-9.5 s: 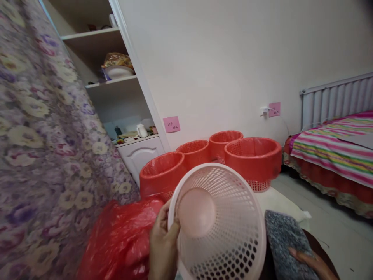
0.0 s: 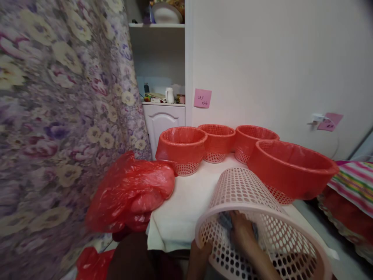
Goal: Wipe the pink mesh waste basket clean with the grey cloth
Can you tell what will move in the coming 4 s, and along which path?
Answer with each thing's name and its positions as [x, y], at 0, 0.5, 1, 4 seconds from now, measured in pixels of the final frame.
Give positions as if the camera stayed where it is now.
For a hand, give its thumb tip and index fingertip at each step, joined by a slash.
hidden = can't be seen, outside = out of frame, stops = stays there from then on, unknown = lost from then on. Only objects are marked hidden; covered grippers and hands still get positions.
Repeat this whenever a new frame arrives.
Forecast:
grey cloth: [228, 221] [230, 236] hidden hidden
left hand: [213, 240]/[211, 233] [207, 228]/[209, 219] [206, 227]/[208, 209] [214, 238]/[215, 233]
right hand: [237, 230]/[226, 211] [242, 248]/[227, 226] [227, 204]/[228, 198] [232, 210]/[228, 198]

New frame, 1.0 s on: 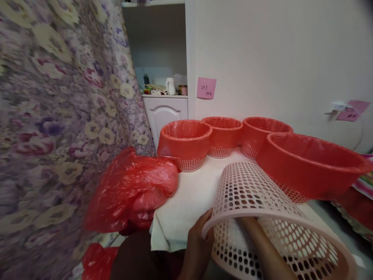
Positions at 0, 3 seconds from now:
left hand: [212, 230]/[214, 210] [222, 241]/[221, 234]
right hand: [234, 202]/[235, 196] [240, 209]/[235, 196]

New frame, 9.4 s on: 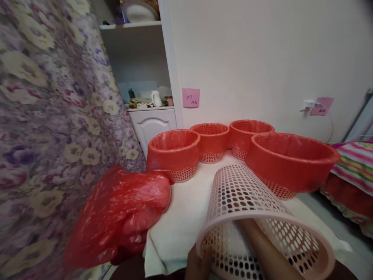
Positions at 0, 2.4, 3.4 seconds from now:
pink mesh waste basket: [254, 223] [225, 221] [251, 224]
grey cloth: hidden [360, 253] [260, 215]
left hand: [211, 244]/[213, 239] [190, 238]/[187, 223] [221, 233]/[227, 202]
right hand: [229, 199]/[230, 193] [333, 251]/[322, 230] [259, 216]/[248, 196]

